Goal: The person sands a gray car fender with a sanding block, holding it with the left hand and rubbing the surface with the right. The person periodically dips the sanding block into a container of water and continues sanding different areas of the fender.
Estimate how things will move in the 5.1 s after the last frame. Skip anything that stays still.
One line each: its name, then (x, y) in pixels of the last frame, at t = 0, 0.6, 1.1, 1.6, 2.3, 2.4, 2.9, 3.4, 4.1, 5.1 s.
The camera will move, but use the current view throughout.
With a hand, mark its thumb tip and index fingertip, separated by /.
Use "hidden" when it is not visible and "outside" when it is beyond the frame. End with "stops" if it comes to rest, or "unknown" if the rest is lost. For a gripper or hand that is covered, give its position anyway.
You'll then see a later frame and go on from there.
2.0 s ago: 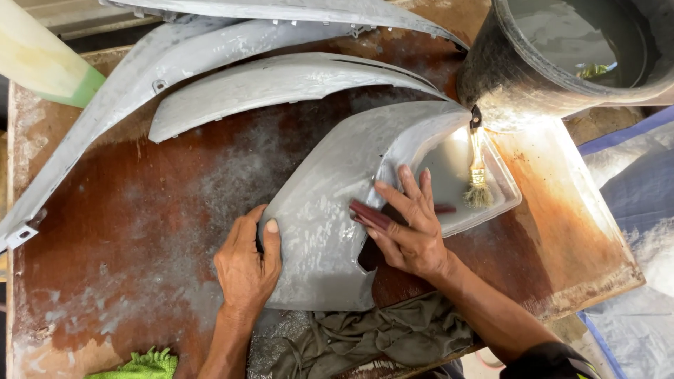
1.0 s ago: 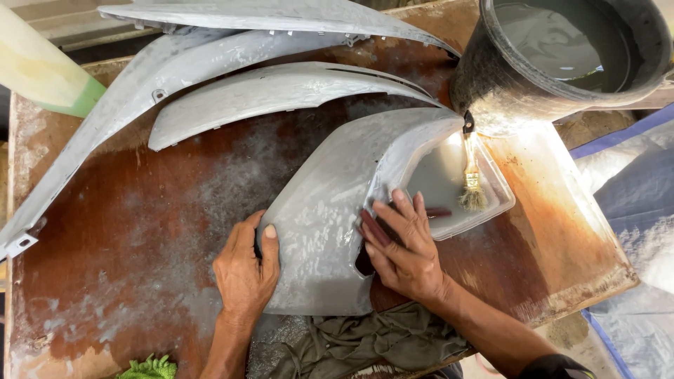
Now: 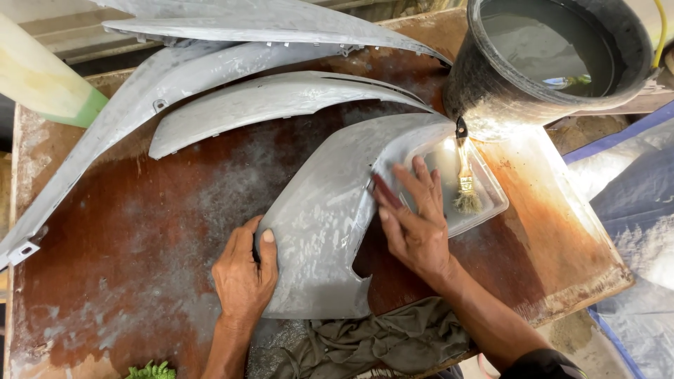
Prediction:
wide gray fender: (331, 211) (330, 210) (326, 213) (297, 229) (267, 254) (268, 254) (279, 258) (283, 256) (275, 269) (275, 265)
maroon sanding block: (385, 191) (388, 178) (388, 184) (360, 207) (350, 198) (350, 197) (351, 202) (346, 217) (331, 232) (361, 171)
narrow curved gray slotted panel: (275, 98) (275, 98) (275, 98) (260, 108) (223, 136) stops
left hand: (266, 232)/(259, 219) (264, 231)/(258, 220) (264, 203)/(265, 235) (225, 222)/(232, 254) (190, 254)/(194, 290) (192, 253)/(197, 288) (246, 195)/(255, 215) (255, 196)/(251, 227) stops
right hand: (381, 207)/(376, 209) (383, 198)/(379, 176) (382, 198)/(373, 178) (355, 227)/(350, 201) (350, 219)/(342, 196) (349, 219)/(341, 194) (347, 221)/(339, 202) (341, 234)/(332, 215) (326, 245)/(316, 230) (356, 190)/(349, 171)

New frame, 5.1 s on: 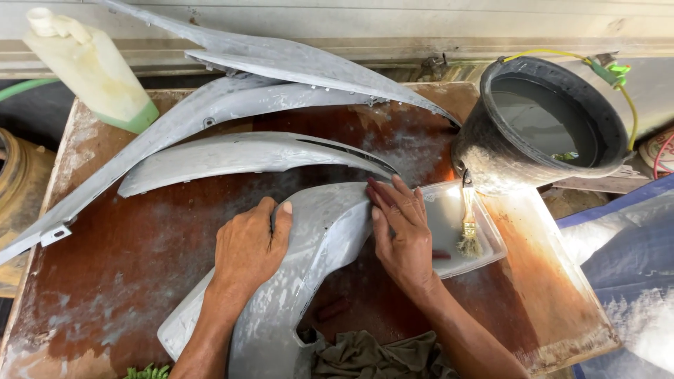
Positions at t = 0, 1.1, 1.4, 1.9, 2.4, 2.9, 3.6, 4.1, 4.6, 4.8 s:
wide gray fender: (289, 270) (289, 263) (289, 262) (297, 263) (297, 263) (297, 263) (299, 275) (297, 280) stops
maroon sanding block: (378, 193) (397, 183) (395, 188) (428, 194) (441, 217) (434, 190) (378, 193) (359, 199) stops
left hand: (284, 207)/(275, 230) (281, 203)/(273, 226) (280, 204)/(274, 226) (304, 210)/(287, 186) (451, 246)/(443, 233) (441, 257)/(432, 244) (300, 200)/(299, 203) stops
right hand: (372, 209)/(368, 192) (396, 199)/(390, 185) (392, 201)/(388, 190) (430, 209)/(424, 195) (442, 232)/(438, 225) (436, 204)/(429, 193) (376, 206)/(371, 192) (361, 215)/(353, 202) (354, 217)/(345, 207) (359, 217)/(351, 203)

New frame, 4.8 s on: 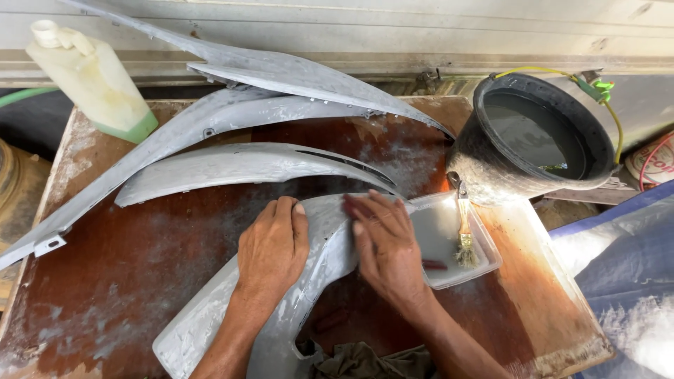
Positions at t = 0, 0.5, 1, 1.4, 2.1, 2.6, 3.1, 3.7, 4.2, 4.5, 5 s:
wide gray fender: (293, 282) (299, 272) (302, 267) (301, 266) (301, 263) (301, 264) (301, 266) (300, 267) (296, 272) stops
maroon sanding block: (355, 206) (395, 198) (411, 195) (414, 199) (395, 202) (402, 202) (414, 203) (378, 214) (349, 229) (363, 223) (344, 248)
right hand: (356, 222)/(349, 209) (396, 210)/(390, 202) (414, 209)/(409, 196) (417, 211)/(413, 200) (391, 219)/(390, 213) (396, 218)/(399, 204) (407, 215)/(410, 200) (371, 230)/(373, 216) (346, 246)/(344, 231) (354, 243)/(353, 219) (340, 266)/(333, 241)

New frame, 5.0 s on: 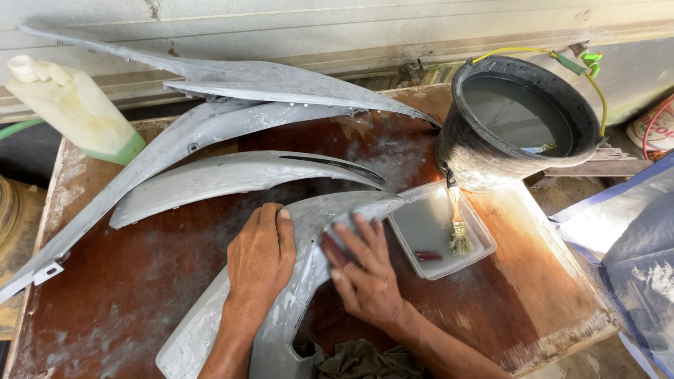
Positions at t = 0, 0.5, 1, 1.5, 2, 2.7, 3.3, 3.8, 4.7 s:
maroon sanding block: (334, 249) (348, 235) (357, 225) (376, 213) (399, 202) (382, 198) (370, 191) (366, 192) (338, 194)
right hand: (331, 267)/(322, 244) (341, 262)/(341, 226) (347, 257)/(355, 212) (359, 245)/(377, 201) (374, 230)/(402, 194) (377, 228)/(379, 194) (372, 207)/(365, 192) (368, 206)/(361, 194) (343, 208)/(334, 196)

